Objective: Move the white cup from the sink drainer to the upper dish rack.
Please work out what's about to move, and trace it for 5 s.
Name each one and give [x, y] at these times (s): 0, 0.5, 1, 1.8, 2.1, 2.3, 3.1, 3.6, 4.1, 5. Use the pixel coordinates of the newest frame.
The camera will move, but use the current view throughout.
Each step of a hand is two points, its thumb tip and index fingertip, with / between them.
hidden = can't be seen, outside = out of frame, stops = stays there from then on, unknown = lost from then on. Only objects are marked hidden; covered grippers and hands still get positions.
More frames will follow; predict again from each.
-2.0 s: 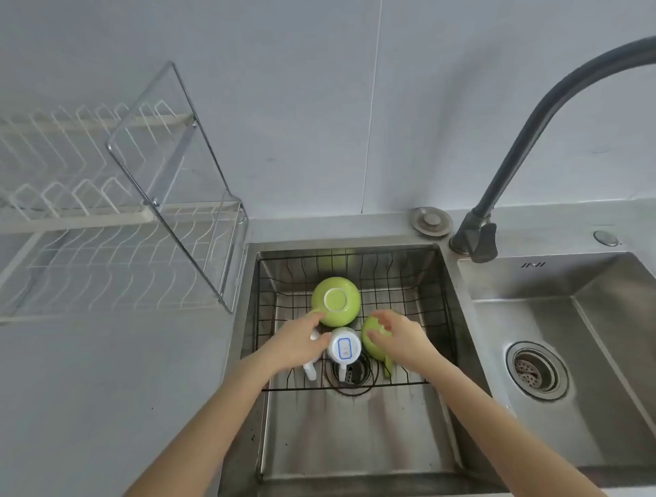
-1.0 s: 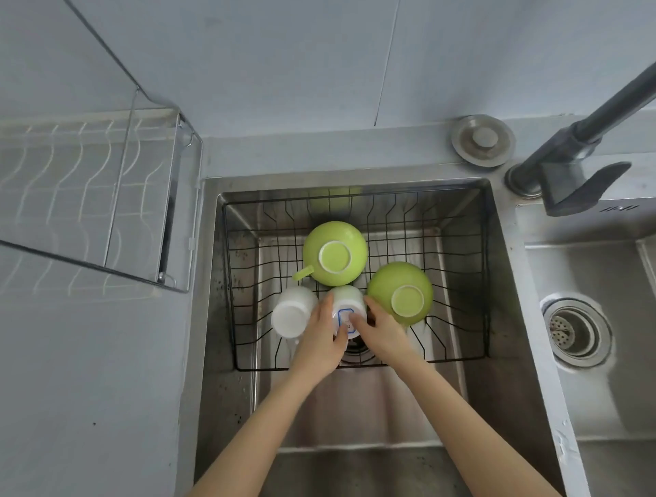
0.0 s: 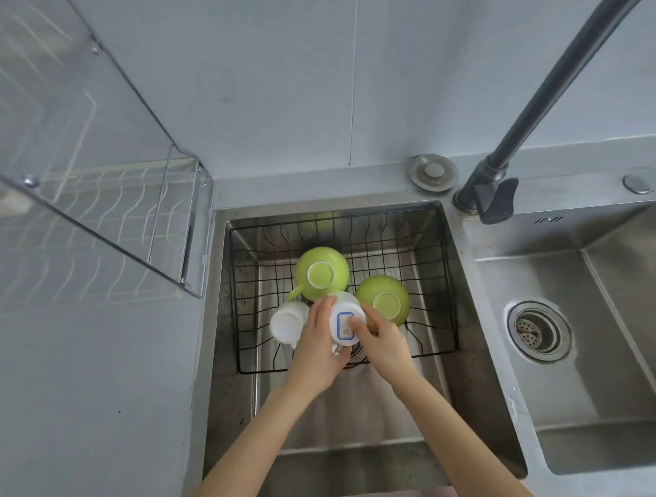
white mug with blue sticker: [345, 319] [352, 320] [320, 342] [26, 423] outside outside outside outside outside hidden
left hand: [349, 344]/[333, 295] [368, 346]/[345, 297] [339, 374]/[315, 317] outside outside unknown
right hand: [353, 313]/[350, 303] [371, 334]/[364, 297] [329, 370]/[334, 314] [56, 451]/[51, 371] outside outside outside outside outside outside

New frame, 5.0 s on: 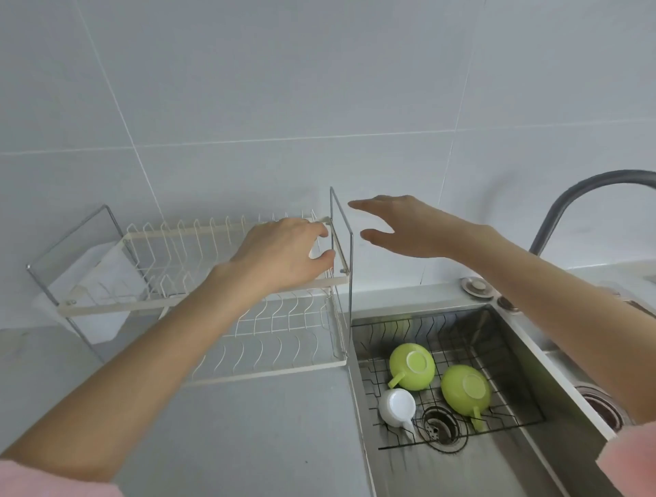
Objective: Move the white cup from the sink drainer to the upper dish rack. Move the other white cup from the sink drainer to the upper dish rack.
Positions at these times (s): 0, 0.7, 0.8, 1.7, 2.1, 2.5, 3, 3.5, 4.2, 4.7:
plain white mug: [397, 407] [397, 407] [397, 407] [398, 403] [399, 404] [411, 393] [427, 380] [446, 369] [374, 334] [282, 295]
left hand: [334, 242]/[330, 221] [426, 336]/[413, 315] [426, 347]/[410, 326] [404, 394]/[389, 392] [402, 395]/[395, 391] [410, 386]/[407, 374] [438, 399]/[420, 359] [466, 385]/[440, 347] [377, 349]/[365, 299] [277, 305]/[272, 256]
right hand: [359, 228]/[346, 195] [435, 330]/[423, 305] [436, 341]/[424, 319] [405, 394]/[402, 386] [408, 393]/[403, 387] [419, 380]/[414, 378] [436, 365]/[430, 374] [466, 376]/[452, 354] [388, 345]/[389, 313] [293, 301]/[301, 270]

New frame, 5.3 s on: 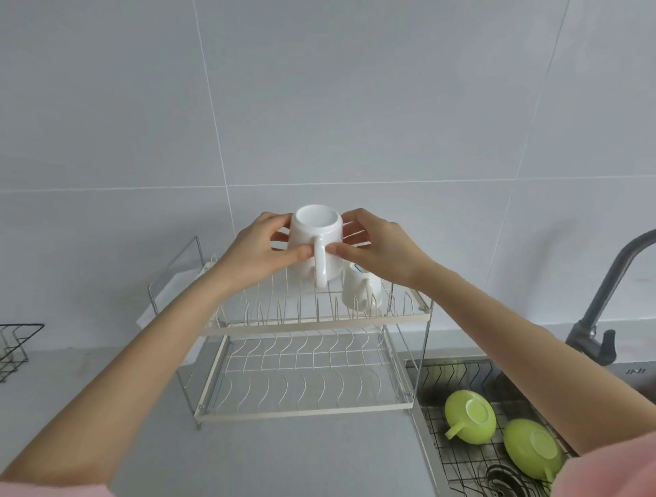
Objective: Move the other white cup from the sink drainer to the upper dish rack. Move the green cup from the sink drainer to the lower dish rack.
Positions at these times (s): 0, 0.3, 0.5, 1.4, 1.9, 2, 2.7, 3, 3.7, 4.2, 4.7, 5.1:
plain white mug: [316, 243] [300, 251] [294, 267] [291, 286] stops
left hand: [313, 243]/[309, 213] [294, 253]/[293, 226] [289, 269]/[288, 246] [290, 284]/[284, 262] [281, 284]/[277, 251] [281, 273]/[280, 245] [408, 260]/[406, 232] [489, 268]/[480, 241] [566, 348]/[545, 325] [547, 402]/[526, 389] [531, 431]/[503, 426] [532, 439]/[505, 433]
right hand: [326, 244]/[333, 221] [307, 253]/[313, 221] [298, 267]/[303, 240] [294, 286]/[301, 266] [303, 281]/[307, 255] [308, 278]/[309, 252] [444, 277]/[437, 238] [520, 289]/[508, 250] [592, 366]/[572, 337] [576, 401]/[562, 385] [556, 432]/[548, 423] [543, 435]/[545, 428]

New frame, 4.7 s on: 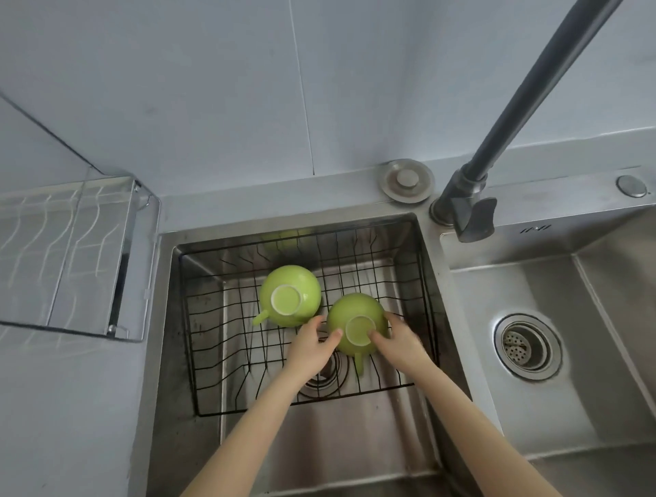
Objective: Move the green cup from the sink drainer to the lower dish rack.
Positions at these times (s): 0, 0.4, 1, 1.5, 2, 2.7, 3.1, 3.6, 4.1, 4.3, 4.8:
green cup with handle: [357, 324] [356, 323] [353, 328] [325, 376] [178, 440] outside outside [18, 319] [4, 325] [7, 321] [41, 278]
left hand: [342, 327]/[323, 312] [349, 328]/[330, 315] [341, 335]/[327, 324] [300, 399]/[279, 386] outside/[118, 455] outside outside outside outside outside [2, 305]/outside
right hand: [372, 328]/[378, 307] [364, 324]/[381, 306] [358, 324]/[381, 300] [327, 388]/[351, 346] [157, 463]/[211, 398] outside/[7, 392] outside outside/[30, 313] outside/[4, 293] outside [9, 306]/[37, 247]

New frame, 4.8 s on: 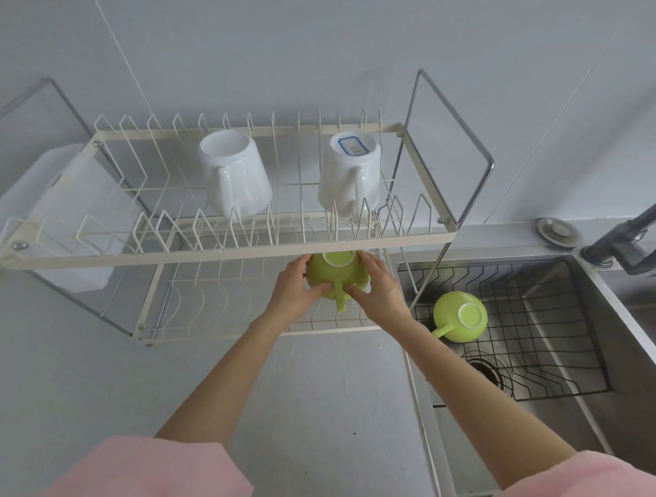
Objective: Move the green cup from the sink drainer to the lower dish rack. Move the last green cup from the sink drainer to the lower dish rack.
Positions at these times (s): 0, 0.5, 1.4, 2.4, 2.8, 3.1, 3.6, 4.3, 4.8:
green cup with handle: [460, 317] [460, 317] [460, 317] [460, 317] [461, 315] [456, 318] [467, 324] [504, 356] [441, 384]
left hand: [333, 284]/[314, 252] [334, 281]/[317, 250] [387, 379]/[365, 338] [502, 326]/[474, 302] [475, 310]/[449, 298] [468, 309]/[440, 293] [482, 317]/[452, 300] [521, 365]/[473, 334] [468, 421]/[408, 353]
right hand: [346, 284]/[358, 247] [345, 281]/[357, 246] [430, 370]/[429, 326] [526, 342]/[520, 322] [495, 327]/[493, 325] [480, 320]/[481, 322] [496, 324]/[490, 326] [539, 350]/[532, 333] [475, 373]/[472, 351]

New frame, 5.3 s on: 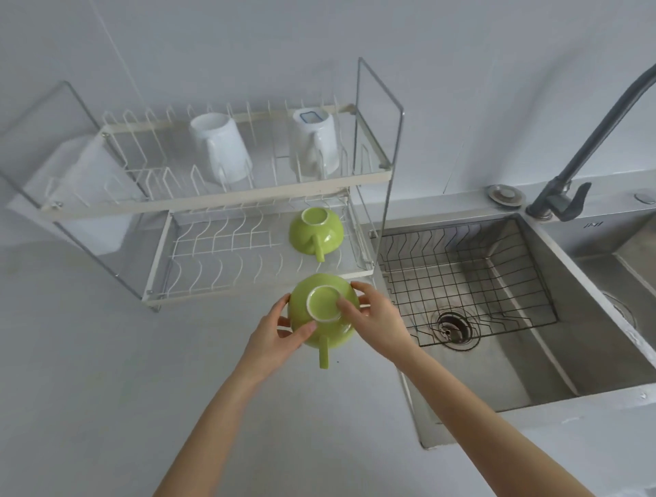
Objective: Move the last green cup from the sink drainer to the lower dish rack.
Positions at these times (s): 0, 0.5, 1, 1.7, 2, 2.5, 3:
green cup with handle: [323, 310] [252, 264] [242, 264] [240, 246] [237, 242] stops
left hand: [317, 323]/[293, 291] [249, 277]/[233, 260] [236, 267]/[223, 256] [235, 263]/[217, 234] [232, 254]/[218, 226] [232, 255]/[217, 226] [226, 260]/[199, 232]
right hand: [332, 295]/[342, 278] [261, 242]/[274, 235] [250, 255]/[262, 239] [245, 255]/[260, 223] [242, 248]/[256, 221] [242, 248]/[257, 219] [248, 260]/[258, 221]

